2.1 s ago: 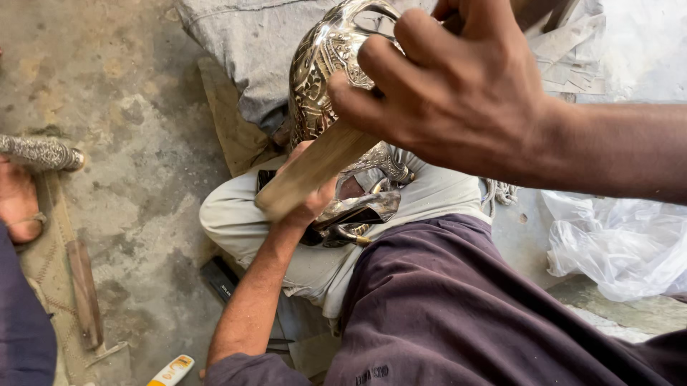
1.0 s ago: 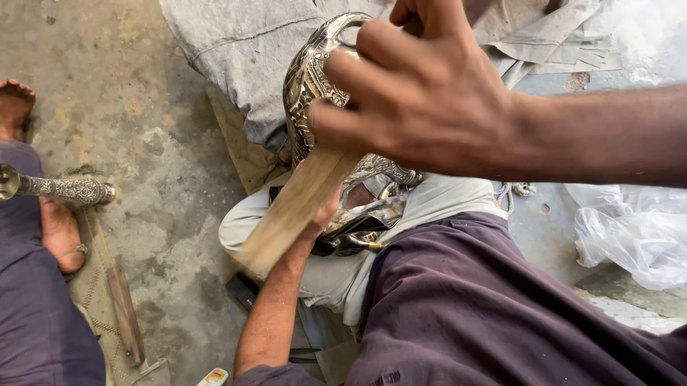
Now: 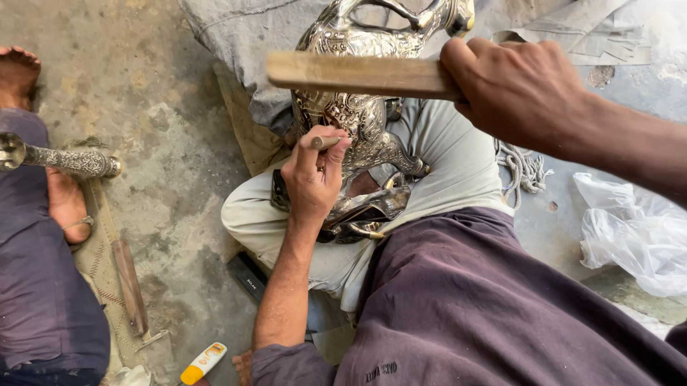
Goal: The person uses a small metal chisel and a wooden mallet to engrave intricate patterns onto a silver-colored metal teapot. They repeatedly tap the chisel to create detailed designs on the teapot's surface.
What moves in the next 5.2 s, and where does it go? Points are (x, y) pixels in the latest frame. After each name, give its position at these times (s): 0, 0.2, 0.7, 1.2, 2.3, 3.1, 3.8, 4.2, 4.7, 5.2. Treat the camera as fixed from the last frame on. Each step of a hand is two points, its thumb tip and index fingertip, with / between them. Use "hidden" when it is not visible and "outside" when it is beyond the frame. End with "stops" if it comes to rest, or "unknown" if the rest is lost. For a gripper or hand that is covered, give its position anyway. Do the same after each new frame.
wooden mallet stick: (397, 77) (294, 71) (316, 110) (323, 133) (575, 63) (461, 111) (459, 120) (464, 106) (430, 116) (447, 106)
small metal chisel: (330, 142) (330, 139) (327, 144) hidden (306, 162) (333, 138) (355, 141) (320, 144) hidden hidden
left hand: (347, 141)/(337, 133) (347, 139)/(336, 131) (347, 144)/(335, 134) (343, 143)/(333, 128) (326, 165)/(314, 153) (346, 145)/(337, 130) (350, 149)/(355, 130) (336, 141)/(325, 132) (345, 166)/(340, 148) (337, 162)/(338, 149)
right hand: (452, 89)/(471, 69) (425, 111)/(441, 87) (429, 115)/(446, 91) (432, 125)/(452, 106) (494, 122)/(512, 115) (499, 108)/(499, 103) (481, 105)/(481, 104) (485, 109)/(495, 90) (450, 93)/(452, 79) (462, 84)/(459, 75)

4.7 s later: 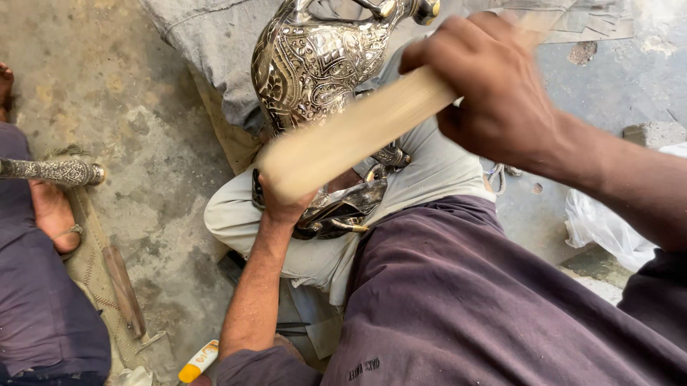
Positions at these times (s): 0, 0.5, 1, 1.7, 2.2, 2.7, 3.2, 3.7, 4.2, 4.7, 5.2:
wooden mallet stick: (392, 113) (410, 101) (409, 102) (424, 67) (488, 32) (420, 93) (493, 96) (474, 25) (297, 48) (197, 99) (205, 80)
small metal chisel: hidden hidden hidden (312, 158) (318, 151) (265, 186) (215, 220) (220, 178) (223, 167) (221, 165) (232, 153)
engraved silver teapot: (311, 102) (311, 102) (311, 102) (311, 102) (311, 102) (311, 102) (311, 102) (296, 182) (260, 184) stops
left hand: (322, 163)/(315, 146) (315, 160)/(314, 147) (319, 155)/(310, 143) (325, 151)/(314, 141) (325, 148)/(321, 141) (321, 149)/(316, 134) (223, 211)/(208, 210) (236, 177)/(223, 170) (247, 165)/(232, 159) (244, 163)/(232, 162) (253, 167)/(244, 156)
right hand: (412, 88)/(409, 74) (424, 77)/(419, 68) (433, 73)/(424, 63) (421, 72)/(428, 67) (431, 72)/(444, 53) (427, 69)/(438, 63) (467, 133)/(482, 133) (449, 126)/(466, 103) (356, 111)/(337, 47) (243, 66)/(213, 46) (311, 70)/(279, 34)

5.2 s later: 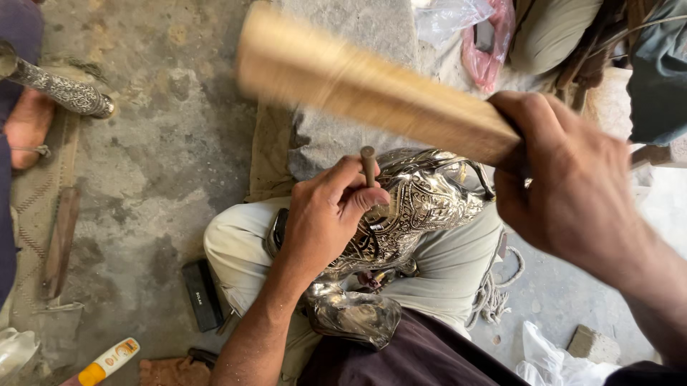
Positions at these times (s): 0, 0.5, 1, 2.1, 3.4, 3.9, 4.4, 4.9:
wooden mallet stick: (392, 96) (376, 98) (393, 113) (366, 101) (352, 112) (421, 140) (377, 136) (376, 108)
small metal chisel: (369, 169) (357, 177) (360, 172) (370, 177) (377, 180) (394, 188) (386, 194) (383, 182)
left hand: (388, 194)/(374, 176) (382, 190)/(365, 180) (385, 187)/(368, 181) (395, 192)/(376, 185) (398, 190)/(380, 181) (408, 207)/(395, 189) (405, 203)/(392, 192) (403, 202)/(385, 187)
right hand: (502, 148)/(497, 105) (526, 157)/(524, 99) (504, 117)/(484, 75) (509, 124)/(520, 68) (516, 123)/(527, 74) (517, 142)/(502, 100) (515, 145)/(529, 96) (502, 147)/(507, 100)

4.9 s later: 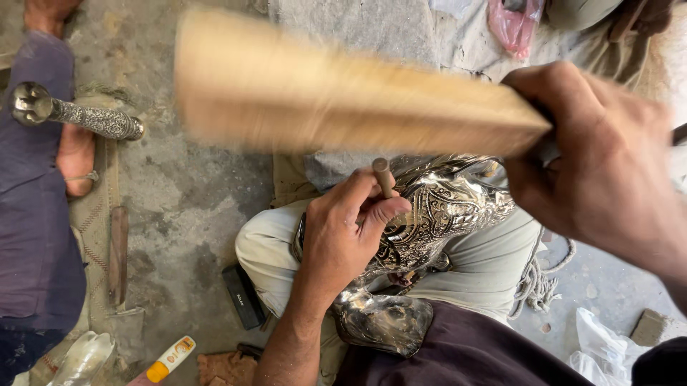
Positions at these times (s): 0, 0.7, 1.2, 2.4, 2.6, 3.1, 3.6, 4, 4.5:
wooden mallet stick: (376, 102) (430, 114) (414, 134) (637, 201) (608, 233) (575, 255) (594, 255) outside (554, 268)
small metal chisel: (386, 181) (356, 175) (352, 174) (444, 179) (462, 207) (469, 219) (460, 198) (460, 192) (468, 236)
left hand: (409, 203)/(389, 186) (382, 188)/(361, 172) (382, 183)/(363, 178) (439, 210)/(453, 167) (442, 210)/(477, 198) (441, 201)/(475, 212) (441, 197)/(473, 194) (440, 195)/(471, 189) (446, 215)/(470, 224)
right hand: (515, 138)/(521, 86) (537, 157)/(536, 101) (461, 103)/(449, 71) (544, 259)/(581, 254) (532, 266)/(557, 258) (522, 262)/(555, 257) (536, 259)/(569, 254) (589, 254)/(634, 238) (531, 243)/(561, 239)

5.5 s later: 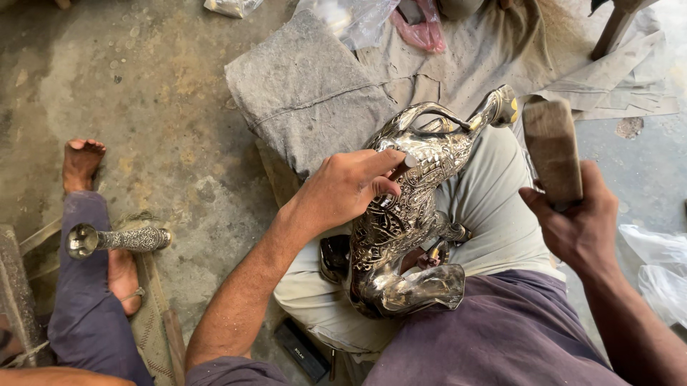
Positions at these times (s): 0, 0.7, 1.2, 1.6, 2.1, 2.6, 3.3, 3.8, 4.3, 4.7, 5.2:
wooden mallet stick: (554, 155) (501, 176) (586, 101) (498, 158) (491, 156) (555, 130) (500, 65) (364, 144) (380, 89) (387, 129) (409, 151)
small metal chisel: (400, 168) (394, 182) (386, 173) (392, 179) (397, 179) (399, 181) (347, 194) (349, 195) (364, 186) (367, 183) (356, 186)
left hand: (392, 181)/(400, 162) (379, 185)/(403, 167) (394, 193)/(387, 167) (381, 183)/(398, 161) (386, 187)/(396, 165) (393, 193)/(398, 173) (363, 198)/(352, 193) (360, 201)/(350, 193) (368, 197)/(363, 170) (368, 200)/(368, 177) (362, 193)/(359, 179)
right hand: (523, 191)/(549, 174) (521, 181)/(529, 161) (509, 179)/(526, 157) (517, 164)/(523, 140) (506, 163)/(524, 140) (498, 179)/(508, 153) (469, 150)/(493, 101) (426, 126)/(410, 102) (454, 147)/(475, 104) (465, 162)/(481, 140) (472, 168)/(485, 142)

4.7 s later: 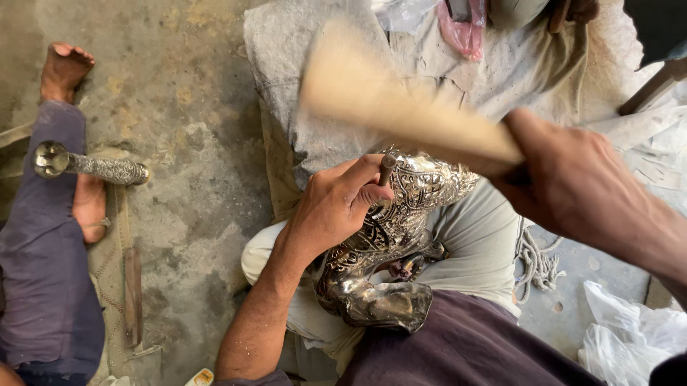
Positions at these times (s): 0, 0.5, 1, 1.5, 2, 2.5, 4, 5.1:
wooden mallet stick: (419, 116) (438, 146) (521, 73) (420, 133) (445, 82) (427, 98) (511, 97) (379, 123)
small metal chisel: (386, 173) (375, 174) (379, 163) (378, 167) (369, 167) (385, 175) (373, 167) (353, 171)
left hand: (383, 190)/(390, 167) (380, 182)/(379, 167) (389, 177)/(383, 159) (389, 181)/(378, 163) (380, 181)/(375, 162) (383, 189)/(389, 166) (386, 181)/(380, 160) (374, 182)/(365, 175)
right hand: (495, 169)/(519, 150) (503, 178)/(524, 153) (473, 164)/(500, 113) (491, 167)/(518, 151) (486, 164)/(514, 140) (494, 173)/(526, 137) (507, 196)/(538, 135) (489, 140)/(488, 113)

